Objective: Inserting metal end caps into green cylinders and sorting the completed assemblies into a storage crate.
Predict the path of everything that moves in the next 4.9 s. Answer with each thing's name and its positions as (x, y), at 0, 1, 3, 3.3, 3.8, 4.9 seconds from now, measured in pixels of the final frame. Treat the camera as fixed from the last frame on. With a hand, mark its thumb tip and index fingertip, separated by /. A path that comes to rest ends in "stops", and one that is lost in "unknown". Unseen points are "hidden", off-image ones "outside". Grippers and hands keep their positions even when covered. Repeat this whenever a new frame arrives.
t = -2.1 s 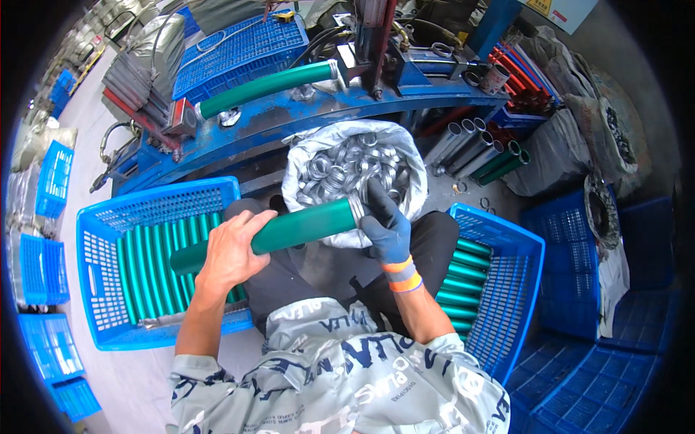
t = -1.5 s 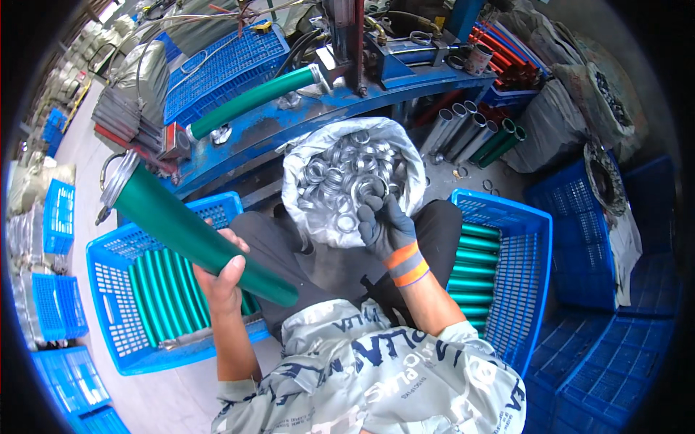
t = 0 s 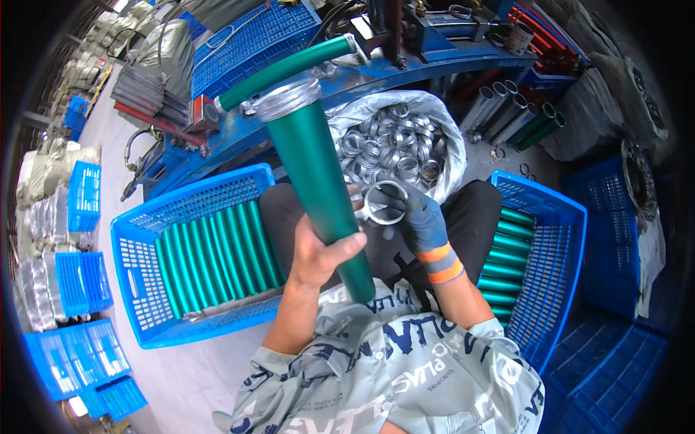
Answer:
green metal cylinder: (320, 190) (329, 223) (307, 211) (321, 213) (340, 212) (300, 229)
silver end cap ring: (288, 99) (304, 168) (228, 123) (254, 118) (303, 110) (211, 225)
silver end cap ring: (386, 202) (382, 210) (362, 204) (367, 212) (385, 218) (427, 212)
left hand: (362, 239)/(352, 198) (367, 273)/(360, 231) (339, 245)/(339, 203) (346, 247)/(352, 208) (350, 239)/(361, 210) (241, 224)/(268, 211)
right hand: (415, 201)/(388, 183) (383, 213)/(381, 196) (410, 206)/(406, 200) (432, 192)/(450, 153) (386, 242)/(378, 188) (458, 225)/(413, 176)

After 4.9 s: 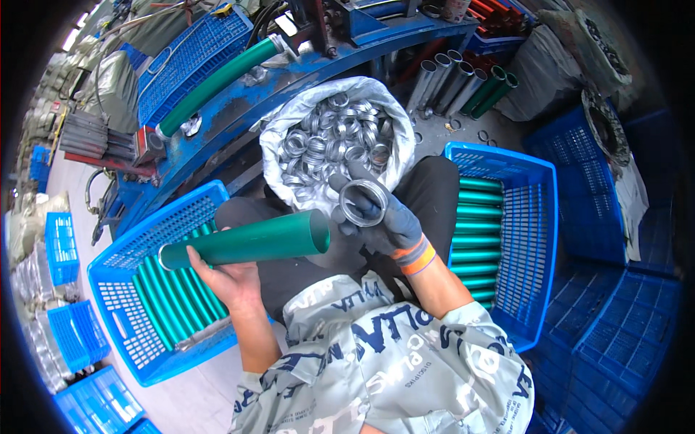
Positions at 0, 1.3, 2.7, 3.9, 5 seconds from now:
green metal cylinder: (248, 243) (243, 236) (252, 225) (301, 202) (317, 199)
silver end cap ring: (164, 257) (153, 278) (203, 265) hidden hidden
silver end cap ring: (363, 202) (338, 192) (303, 191) (270, 159) (329, 135)
left hand: (191, 250)/(214, 232) (215, 248)/(225, 228) (208, 242)/(233, 229) (320, 252)/(305, 220) (345, 236)/(296, 197)
right hand: (396, 210)/(344, 167) (324, 203)/(332, 158) (315, 227)/(329, 151) (269, 235)/(272, 144) (359, 159)/(314, 129)

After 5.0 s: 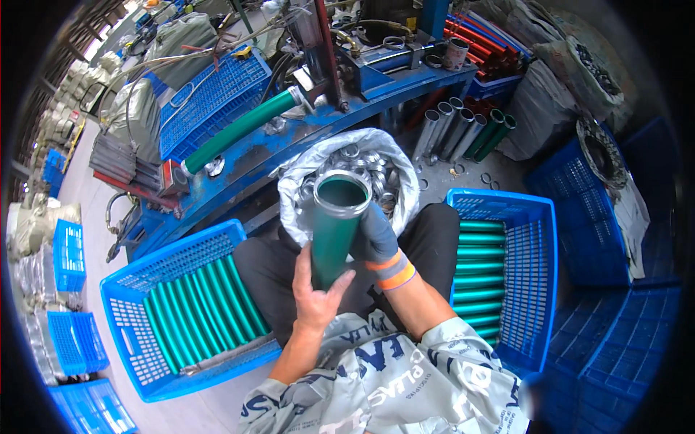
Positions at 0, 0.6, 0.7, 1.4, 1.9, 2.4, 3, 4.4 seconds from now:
green metal cylinder: (331, 244) (341, 235) (342, 237) (286, 227) (297, 245) (285, 262) (270, 265) (248, 262)
silver end cap ring: hidden hidden hidden (186, 252) (246, 204) (191, 244) (186, 240) (188, 298)
silver end cap ring: (342, 192) (362, 179) (378, 184) (394, 203) hidden hidden hidden (396, 226)
left hand: (354, 276)/(314, 242) (348, 273)/(322, 240) (343, 275)/(321, 242) (293, 263)/(273, 246) (233, 249)/(197, 199) (213, 243)/(179, 198) (194, 242)/(189, 216) (212, 277)/(225, 266)
right hand: (365, 215)/(330, 187) (378, 211)/(350, 168) (369, 215)/(371, 149) (388, 195)/(395, 169) (361, 247)/(344, 256) (344, 266)/(336, 281) (345, 279)/(341, 293) (428, 212)/(374, 209)

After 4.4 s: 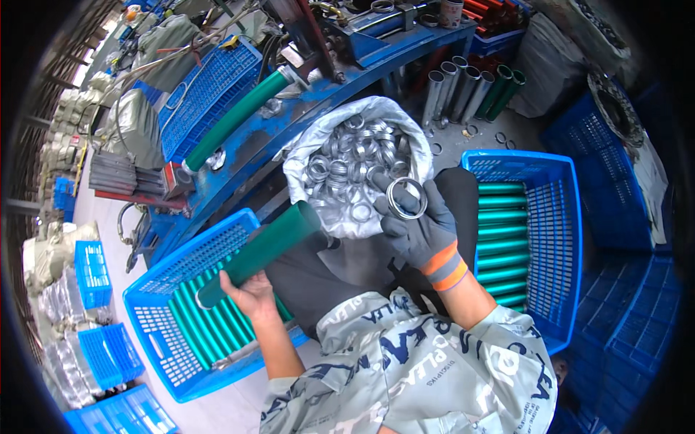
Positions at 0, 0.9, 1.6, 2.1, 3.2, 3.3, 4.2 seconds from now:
green metal cylinder: (257, 253) (272, 255) (276, 255) (278, 253) (270, 251) (284, 241) (298, 232)
silver end cap ring: (202, 299) (218, 294) (217, 289) (217, 278) hidden hidden hidden
silver end cap ring: (406, 197) (384, 219) (472, 125) hidden hidden hidden hidden
silver end cap ring: (435, 148) (435, 148) (435, 148) (435, 148) (427, 128) (429, 129) (448, 132)
left hand: (223, 274)/(236, 261) (238, 272)/(251, 260) (239, 271)/(251, 259) (239, 266)/(253, 253) (244, 242)/(255, 245) (253, 231)/(262, 237) (259, 215)/(263, 224)
right hand: (440, 179)/(380, 181) (387, 269)/(392, 159) (462, 126)/(487, 111) (483, 135)/(485, 131) (432, 143)/(427, 140) (431, 144)/(425, 140) (455, 139)/(456, 137)

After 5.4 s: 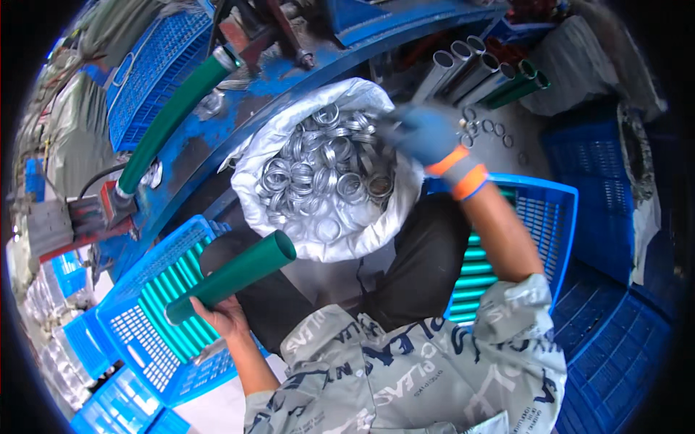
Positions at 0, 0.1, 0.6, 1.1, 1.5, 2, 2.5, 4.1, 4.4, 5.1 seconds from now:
green metal cylinder: (231, 277) (227, 284) (219, 307) (226, 304) (226, 305) (226, 307) (235, 328) (182, 330) (183, 311) (130, 146)
green metal cylinder with end caps: (169, 117) (169, 117) (169, 117) (169, 117) (169, 117) (169, 117) (169, 117) (169, 117) (162, 119) (561, 222)
silver end cap ring: (170, 315) (167, 323) (175, 335) (178, 331) (177, 331) (176, 333) (176, 347) (157, 365) (155, 348) (96, 224)
silver end cap ring: hidden hidden (332, 231) (308, 309) (305, 309) (309, 292) (327, 286) (216, 294) (230, 269) (206, 50)
left hand: (192, 300)/(203, 279) (193, 305)/(203, 284) (192, 322)/(200, 301) (192, 321)/(203, 300) (192, 322)/(202, 301) (193, 324)/(204, 303) (194, 344)/(202, 321) (174, 343)/(181, 324) (178, 323)/(182, 305) (122, 150)/(141, 137)
right hand: (384, 134)/(387, 123) (348, 187)/(352, 176) (322, 262)/(325, 226) (295, 369)/(338, 281) (289, 363)/(337, 298) (310, 346)/(326, 265) (348, 317)/(311, 278) (158, 180)/(149, 135) (175, 117)/(146, 94) (551, 303)/(526, 226)

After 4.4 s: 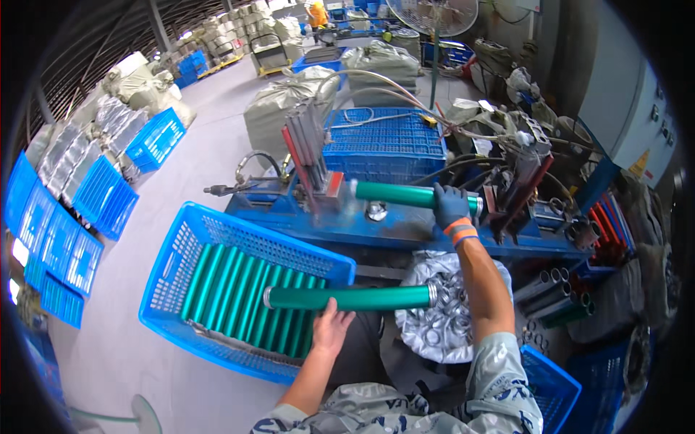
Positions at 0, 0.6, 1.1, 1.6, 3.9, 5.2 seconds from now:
green metal cylinder: (350, 298) (399, 192) (391, 194) (373, 165) (401, 200) (401, 200)
green metal cylinder with end caps: (415, 196) (574, 322) (563, 341) (516, 424) hidden hidden
silver end cap ring: (267, 297) (330, 193) (325, 195) hidden (336, 202) (336, 202)
silver end cap ring: (432, 295) (472, 194) (460, 199) hidden (462, 205) hidden
left hand: (329, 302)/(334, 296) (393, 186)/(394, 191) (386, 189)/(387, 197) (378, 191)/(377, 183) (349, 297)/(342, 292) (278, 306)/(263, 304)
right hand: (436, 207)/(435, 182) (570, 346)/(562, 321) (559, 366)/(550, 345) (498, 426)/(507, 423) (463, 323)/(468, 308) (450, 313)/(451, 304)

